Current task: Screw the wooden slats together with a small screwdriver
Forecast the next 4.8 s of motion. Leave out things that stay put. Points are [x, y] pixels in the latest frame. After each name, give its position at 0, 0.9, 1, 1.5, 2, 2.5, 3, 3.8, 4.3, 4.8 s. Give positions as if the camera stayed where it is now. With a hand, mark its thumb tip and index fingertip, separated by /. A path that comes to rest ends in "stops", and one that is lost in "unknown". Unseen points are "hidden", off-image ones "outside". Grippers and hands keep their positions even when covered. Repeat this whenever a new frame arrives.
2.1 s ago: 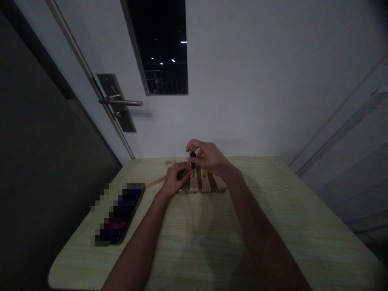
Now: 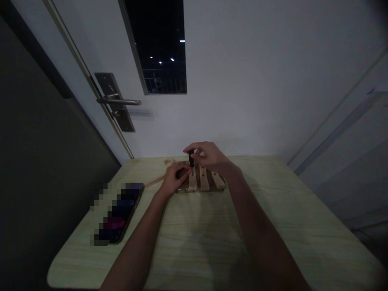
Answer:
right hand: [195, 157]/[184, 153] [190, 158]/[182, 155] [189, 158]/[182, 154] [190, 160]/[185, 157] [187, 160]/[189, 158] [191, 162]/[184, 158] [188, 160]/[187, 158] [189, 161]/[183, 155] [187, 159]/[188, 160] [189, 159]/[185, 155]

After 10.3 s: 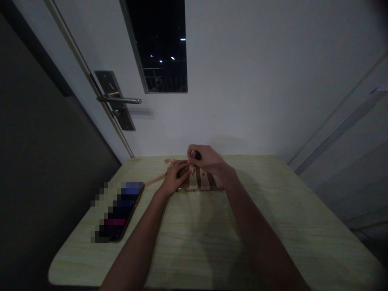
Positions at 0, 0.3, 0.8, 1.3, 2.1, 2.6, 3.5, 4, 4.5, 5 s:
right hand: [190, 161]/[190, 160] [193, 163]/[189, 159] [194, 164]/[187, 152] [189, 167]/[190, 161] [188, 164]/[186, 156] [191, 156]/[187, 154] [191, 158]/[185, 155] [189, 163]/[185, 158] [194, 164]/[186, 162] [187, 163]/[190, 159]

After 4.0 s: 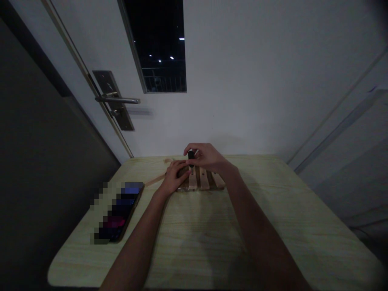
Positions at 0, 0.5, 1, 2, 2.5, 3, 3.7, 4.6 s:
right hand: [188, 162]/[185, 158] [193, 164]/[186, 162] [187, 163]/[189, 159] [190, 159]/[183, 157] [183, 164]/[184, 163] [188, 159]/[184, 159] [188, 160]/[192, 155] [188, 160]/[187, 159]

